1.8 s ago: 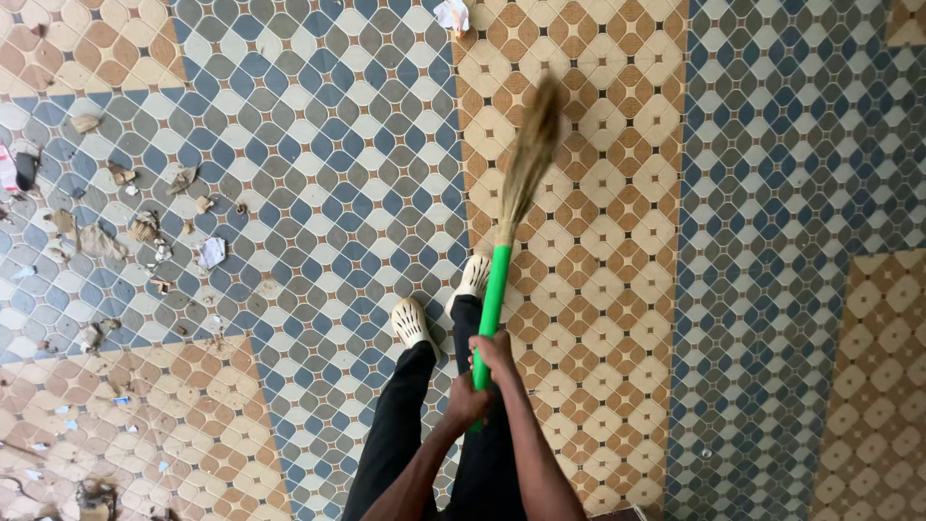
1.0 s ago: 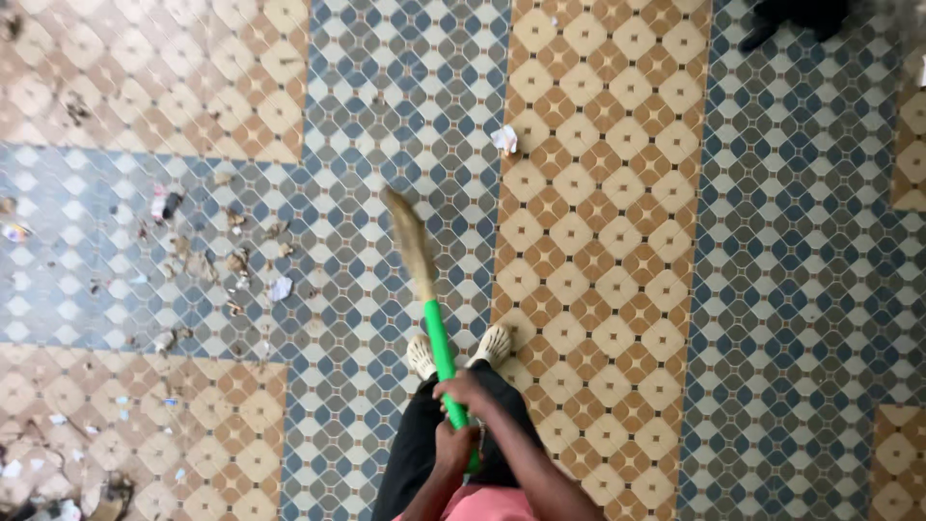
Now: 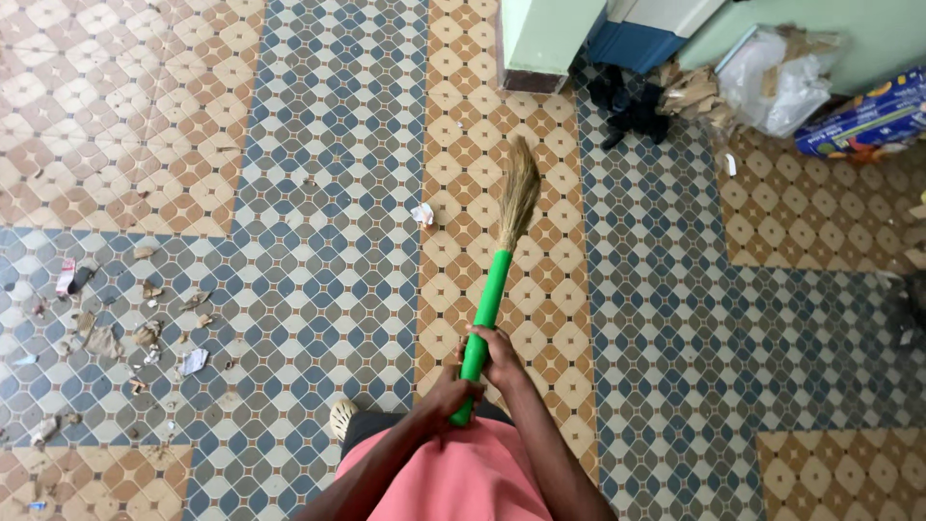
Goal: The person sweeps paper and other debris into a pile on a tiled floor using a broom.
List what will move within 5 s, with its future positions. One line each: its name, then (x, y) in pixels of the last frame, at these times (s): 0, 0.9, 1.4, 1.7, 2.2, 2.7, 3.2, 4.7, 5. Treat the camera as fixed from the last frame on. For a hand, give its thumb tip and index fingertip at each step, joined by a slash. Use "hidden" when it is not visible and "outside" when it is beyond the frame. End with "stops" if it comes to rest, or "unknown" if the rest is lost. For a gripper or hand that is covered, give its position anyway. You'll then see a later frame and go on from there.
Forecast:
grass broom with green handle: (499, 268) (447, 245) (387, 243) (481, 202) (428, 198) (498, 141) (367, 167) (302, 235) (314, 251)
crumpled white and orange paper: (422, 214) (422, 214) (263, 175) (215, 202) stops
left hand: (480, 388)/(476, 389) (467, 303)/(461, 307) (462, 306)/(463, 314) (499, 280)/(499, 286) (486, 246)/(486, 251) (511, 200)/(510, 204) (435, 195)/(439, 203) (360, 225)/(359, 221) (341, 197)/(341, 208)
right hand: (473, 328)/(468, 329) (442, 294)/(444, 296) (429, 302)/(432, 300) (477, 258)/(479, 259) (455, 250)/(456, 252) (489, 178)/(491, 179) (409, 203)/(411, 203) (407, 175)/(383, 189) (401, 122)/(381, 117)

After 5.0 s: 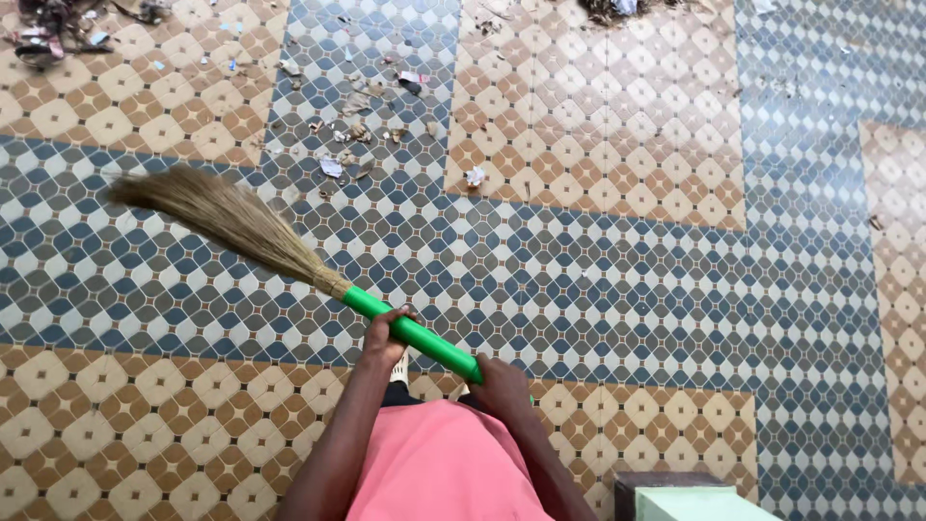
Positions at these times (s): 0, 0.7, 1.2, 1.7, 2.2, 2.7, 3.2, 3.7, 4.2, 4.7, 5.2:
grass broom with green handle: (330, 284) (288, 325) (330, 302) (400, 171) (283, 270) (326, 197) (237, 261) (305, 153) (203, 211) (254, 147) (110, 213)
small bluish-white paper scrap: (331, 166) (331, 166) (331, 166) (310, 103) (366, 105) stops
left hand: (404, 307)/(397, 305) (392, 313)/(387, 318) (382, 287)/(379, 291) (444, 197)/(436, 202) (351, 263)/(348, 273) (369, 220)/(366, 224) (318, 264)/(315, 270) (340, 191)/(337, 196) (282, 215)/(279, 222) (281, 184)/(281, 182) (191, 212)/(189, 217)
right hand: (465, 380)/(474, 356) (448, 350)/(463, 343) (420, 310)/(418, 305) (445, 233)/(444, 233) (393, 281)/(388, 281) (363, 252)/(365, 252) (329, 278)/(326, 276) (326, 216)/(331, 220) (296, 237)/(299, 235) (260, 209)/(270, 218) (198, 235)/(208, 231)

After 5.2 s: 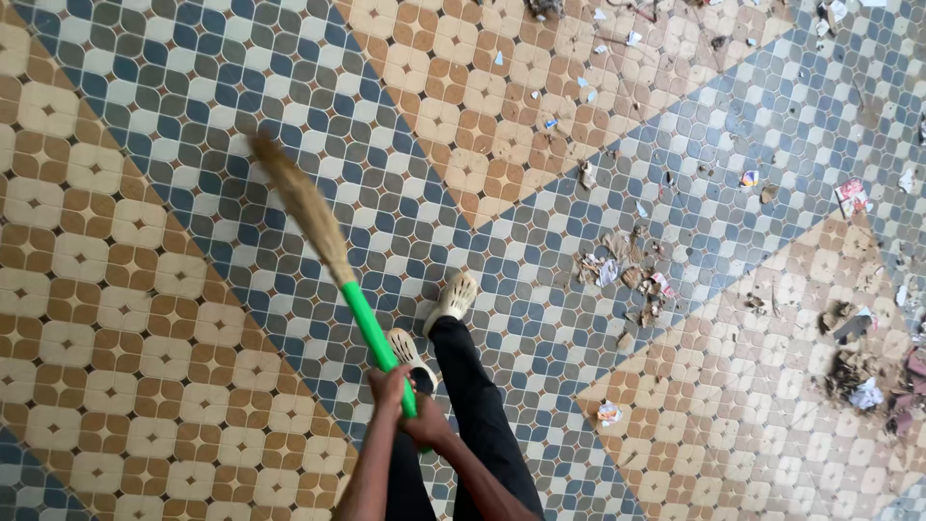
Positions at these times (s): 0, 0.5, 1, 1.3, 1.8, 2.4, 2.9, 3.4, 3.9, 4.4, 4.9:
grass broom with green handle: (350, 288) (469, 243) (366, 209) (362, 215) (431, 150) (369, 124) (424, 57) (340, 46) outside outside outside
left hand: (412, 365)/(405, 366) (475, 319)/(471, 319) (428, 304)/(414, 303) (395, 277)/(395, 284) (432, 257)/(422, 243) (386, 198)/(381, 200) (425, 163)/(417, 155) (364, 117)/(361, 122) (395, 79)/(387, 79) outside outside
right hand: (400, 422)/(408, 411) (451, 344)/(446, 344) (415, 361)/(419, 345) (373, 312)/(378, 320) (389, 289)/(389, 288) (358, 227)/(357, 230) (391, 174)/(395, 174) (329, 141)/(334, 149) (339, 109)/(350, 111) outside outside

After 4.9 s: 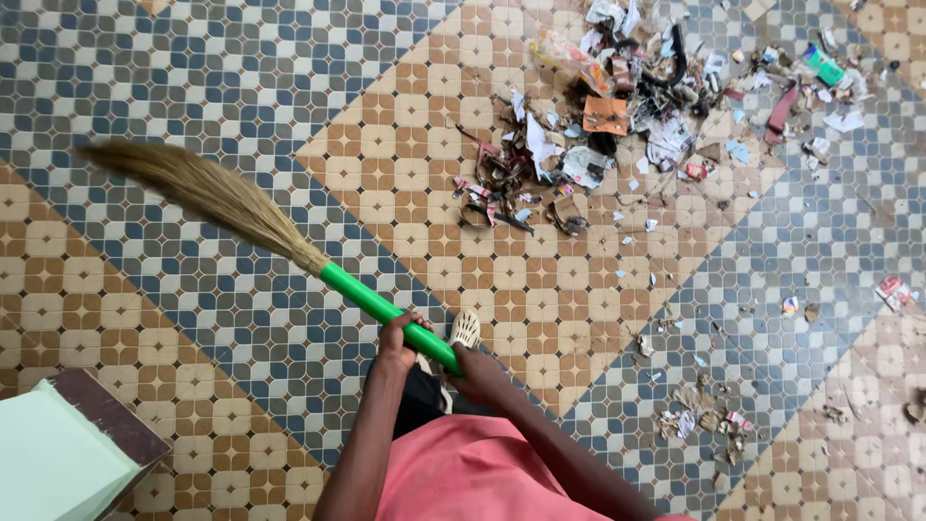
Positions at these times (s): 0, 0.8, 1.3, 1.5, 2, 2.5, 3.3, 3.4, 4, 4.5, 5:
grass broom with green handle: (318, 266) (463, 243) (576, 269) (591, 269) (456, 180) (512, 197) (445, 104) (421, 97) (570, 147) (543, 73) (502, 119)
orange cardboard piece: (605, 116) (605, 116) (605, 116) (605, 116) (605, 116) (605, 116) (605, 116) (605, 116) (607, 55) (615, 109) (615, 109)
white paper sheet: (540, 145) (540, 145) (540, 145) (540, 145) (540, 145) (542, 114) (547, 98) (547, 98) (581, 171) (597, 226) (597, 226)
left hand: (418, 314)/(414, 319) (467, 295)/(461, 291) (550, 329)/(542, 317) (555, 332)/(554, 316) (467, 253)/(456, 246) (487, 248)/(486, 245) (448, 167)/(440, 162) (432, 157)/(427, 154) (537, 184)/(534, 183) (506, 122)/(509, 122) (488, 160)/(480, 162)
right hand: (446, 377)/(456, 356) (443, 317)/(448, 321) (509, 327)/(511, 329) (512, 329)/(512, 334) (445, 280)/(450, 272) (450, 237)/(447, 241) (420, 186)/(425, 185) (417, 175)/(420, 172) (507, 178)/(501, 185) (462, 117)/(472, 118) (463, 150)/(467, 153)

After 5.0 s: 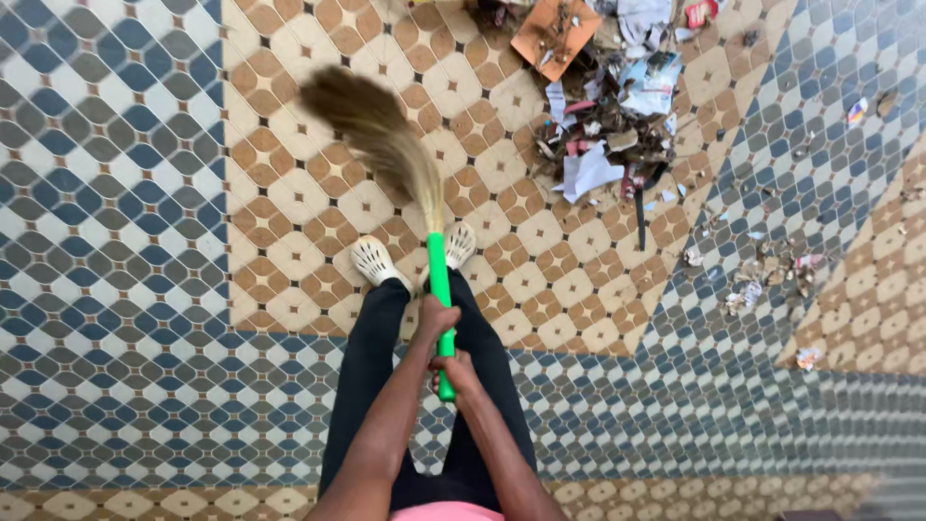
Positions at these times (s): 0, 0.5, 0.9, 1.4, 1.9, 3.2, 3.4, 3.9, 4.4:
grass broom with green handle: (435, 236) (600, 283) (564, 335) (295, 246) (231, 37) (700, 30) outside outside outside
left hand: (457, 311)/(448, 313) (609, 375)/(596, 359) (605, 392)/(599, 387) (432, 293)/(424, 287) (323, 145)/(318, 148) (606, 180)/(601, 132) (492, 83)/(480, 67) outside (510, 91)/(503, 82)
right hand: (433, 365)/(438, 360) (563, 434)/(564, 434) outside/(617, 489) (514, 425)/(508, 382) (300, 259)/(317, 252) (501, 214)/(510, 215) (421, 139)/(434, 136) (291, 36)/(296, 42) (472, 65)/(461, 68)

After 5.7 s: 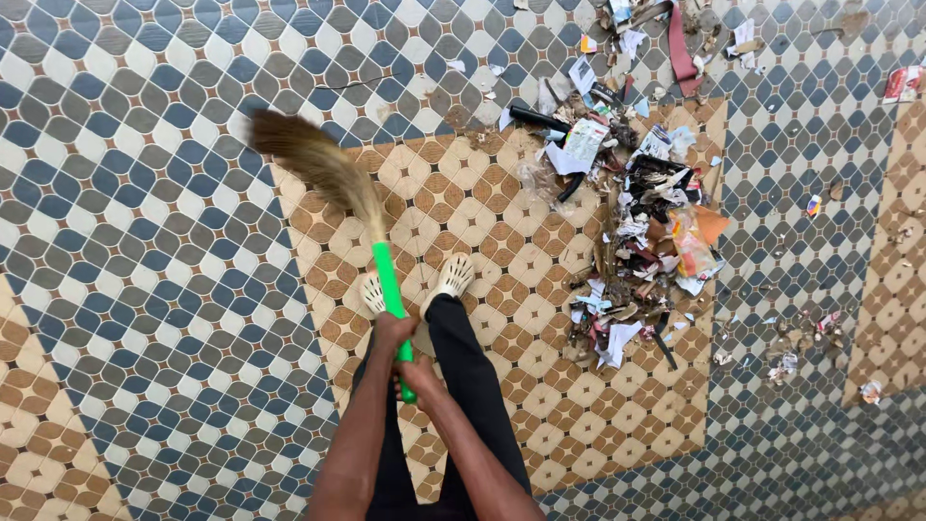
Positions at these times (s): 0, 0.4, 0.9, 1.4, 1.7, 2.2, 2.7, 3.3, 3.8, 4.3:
grass broom with green handle: (380, 247) (558, 270) (598, 242) (337, 141) (384, 139) (607, 183) (496, 72) outside outside (506, 7)
left hand: (412, 319)/(406, 321) (529, 344)/(521, 332) (554, 359)/(544, 333) (371, 252)/(364, 252) (398, 222)/(395, 226) (583, 273)/(568, 264) (541, 167)/(538, 173) (397, 34)/(383, 38) outside (481, 83)/(469, 81)
right hand: (391, 367)/(392, 372) (492, 358)/(486, 352) (483, 398)/(491, 395) (333, 315)/(340, 310) (365, 265)/(372, 264) (525, 301)/(526, 302) (559, 289)/(566, 262) (440, 198)/(455, 176) (389, 60)/(399, 65) (445, 68)/(449, 72)

